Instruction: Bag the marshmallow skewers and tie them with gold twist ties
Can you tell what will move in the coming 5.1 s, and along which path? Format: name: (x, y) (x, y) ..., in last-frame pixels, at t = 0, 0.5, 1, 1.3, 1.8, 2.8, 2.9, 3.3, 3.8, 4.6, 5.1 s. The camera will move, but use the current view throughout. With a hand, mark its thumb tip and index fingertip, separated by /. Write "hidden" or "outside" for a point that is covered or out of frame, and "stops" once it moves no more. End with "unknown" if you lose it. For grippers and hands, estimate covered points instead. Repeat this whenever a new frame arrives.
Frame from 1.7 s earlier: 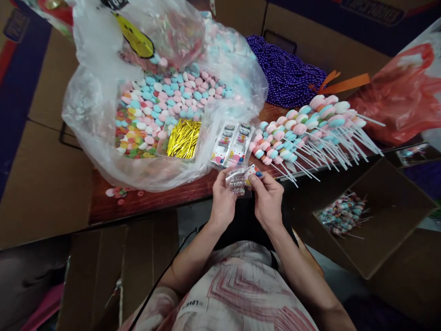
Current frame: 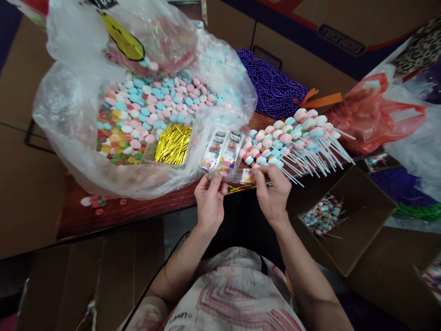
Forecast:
clear printed candy bag: (232, 175) (222, 164) (224, 164) (220, 169) (221, 170) (229, 172) (230, 173) (230, 173) (231, 170) (224, 170) (134, 164)
pastel marshmallow skewer: hidden (262, 159) (263, 173) (252, 184) (241, 179) (233, 178) (234, 178) (232, 175) (232, 172) (224, 172) (137, 167)
left hand: (222, 169)/(219, 174) (204, 156)/(207, 162) (209, 156)/(212, 162) (213, 157)/(210, 162) (212, 159)/(212, 161) (237, 174)/(232, 172) (239, 176)/(236, 175) (241, 178)/(239, 176) (248, 184)/(245, 183) (238, 187)/(244, 183) (159, 180)/(163, 177)
right hand: (256, 168)/(255, 177) (284, 150)/(278, 157) (286, 193)/(282, 192) (281, 196)/(276, 197) (263, 198)/(260, 200) (247, 199)/(244, 204) (247, 200)/(244, 204) (242, 195)/(237, 196) (243, 189)/(242, 201) (237, 185)/(237, 196) (186, 173)/(188, 181)

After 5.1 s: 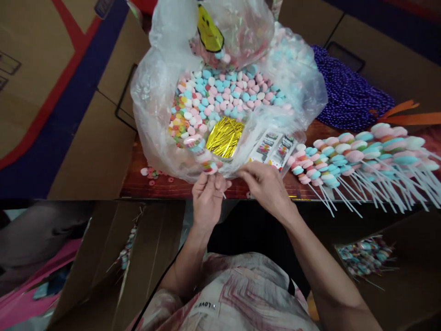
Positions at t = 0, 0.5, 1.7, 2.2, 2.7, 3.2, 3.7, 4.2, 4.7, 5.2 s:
clear printed candy bag: (202, 154) (186, 146) (278, 164) (297, 183) (298, 178) (308, 190) (318, 214) (353, 230) hidden hidden
pastel marshmallow skewer: (203, 156) (188, 149) (276, 167) (296, 185) (296, 181) (307, 192) (319, 215) (352, 232) hidden hidden
gold twist tie: hidden hidden (259, 181) (282, 202) (289, 202) (292, 214) (319, 227) (344, 255) hidden hidden
clear printed candy bag: hidden hidden hidden hidden hidden hidden hidden hidden (270, 150) (279, 164)
left hand: (220, 173)/(221, 171) (199, 165)/(198, 172) (266, 186)/(261, 187) (287, 198)/(280, 201) (294, 200)/(283, 197) (301, 199)/(298, 204) (323, 223)/(314, 237) (361, 259)/(356, 258) (278, 160)/(278, 155) (281, 161)/(279, 165)
right hand: (237, 172)/(236, 179) (229, 131)/(228, 137) (268, 186)/(270, 194) (286, 202)/(290, 209) (295, 204)/(288, 205) (304, 209)/(298, 214) (328, 232)/(321, 230) (336, 262)/(326, 257) (364, 249)/(357, 244) (290, 199)/(291, 192)

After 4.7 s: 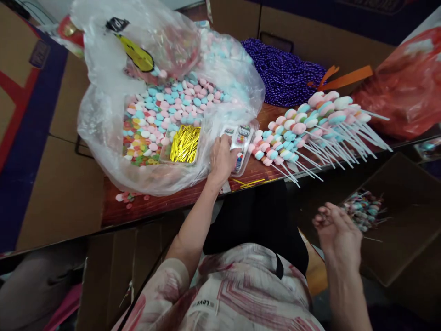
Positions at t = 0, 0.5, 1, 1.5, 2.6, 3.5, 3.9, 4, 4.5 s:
clear printed candy bag: (227, 143) (228, 153) (239, 178) (241, 181) (227, 162) (247, 139) (250, 139) (252, 141) (256, 148)
left hand: (237, 149)/(234, 145) (228, 150)/(229, 154) (244, 176)/(240, 176) (236, 173)/(233, 177) (212, 156)/(212, 162) (260, 146)/(264, 144) (258, 140)/(262, 136) (258, 144)/(263, 140) (262, 150)/(267, 149)
right hand: (329, 207)/(327, 205) (246, 182)/(249, 175) (251, 184)/(249, 188) (259, 178)/(259, 193) (292, 183)/(289, 185) (290, 178)/(286, 181) (291, 178)/(287, 181) (291, 179)/(286, 183) (292, 184)/(288, 186)

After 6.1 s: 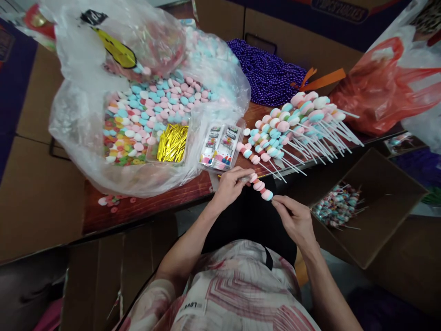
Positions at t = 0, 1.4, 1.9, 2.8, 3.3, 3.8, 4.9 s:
clear printed candy bag: (238, 178) (235, 175) (239, 177) (239, 179) (238, 170) (237, 166) (230, 170)
pastel marshmallow skewer: (259, 186) (259, 167) (272, 158) (274, 160) (278, 163) (272, 180) (262, 193)
left hand: (249, 177)/(257, 173) (223, 152)/(241, 154) (235, 166)/(240, 166) (227, 169)/(230, 176) (224, 160)/(223, 164) (223, 157)/(221, 159) (224, 154)/(223, 158)
right hand: (274, 202)/(269, 202) (258, 186)/(256, 189) (256, 179)/(257, 185) (262, 178)/(263, 192) (273, 182)/(267, 190) (285, 199)/(279, 202) (283, 203)/(280, 205)

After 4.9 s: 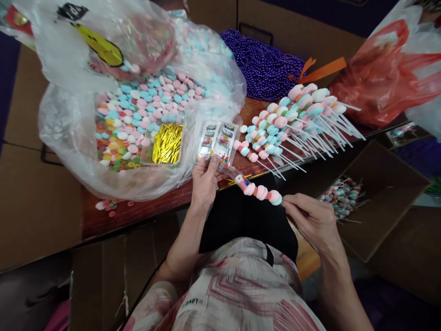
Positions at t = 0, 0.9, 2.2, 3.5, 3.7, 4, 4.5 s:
pastel marshmallow skewer: (260, 192) (256, 184) (251, 187) (243, 181) (241, 182) (240, 181) (239, 177)
left hand: (220, 155)/(220, 158) (218, 155)/(218, 159) (222, 154)/(220, 158) (236, 167)/(238, 169) (233, 164)/(236, 170) (235, 167)/(240, 172) (240, 170)/(241, 171)
right hand: (282, 203)/(279, 205) (274, 198)/(270, 201) (270, 199)/(267, 206) (252, 197)/(249, 202) (249, 200)/(245, 203) (247, 197)/(244, 203) (251, 192)/(247, 195)

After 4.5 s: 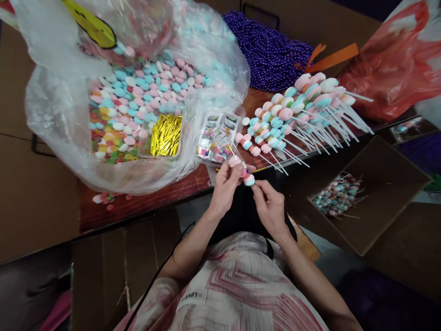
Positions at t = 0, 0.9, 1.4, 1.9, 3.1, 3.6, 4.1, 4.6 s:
clear printed candy bag: (232, 157) (232, 157) (228, 156) (229, 159) (233, 158) (234, 152) (222, 148) (209, 150)
pastel marshmallow skewer: (242, 171) (239, 167) (238, 171) (236, 167) (236, 164) (236, 157) (222, 148) (209, 150)
left hand: (243, 164)/(244, 165) (237, 159)/(239, 162) (227, 152)/(231, 156) (235, 157)/(235, 160) (235, 157)/(238, 160) (246, 168)/(249, 164) (239, 165)/(245, 165) (227, 168)/(234, 161)
right hand: (253, 186)/(249, 189) (249, 182)/(247, 189) (250, 184)/(249, 193) (246, 183)/(246, 193) (244, 184)/(240, 189) (243, 170)/(243, 169) (241, 178)/(241, 189) (230, 170)/(231, 184)

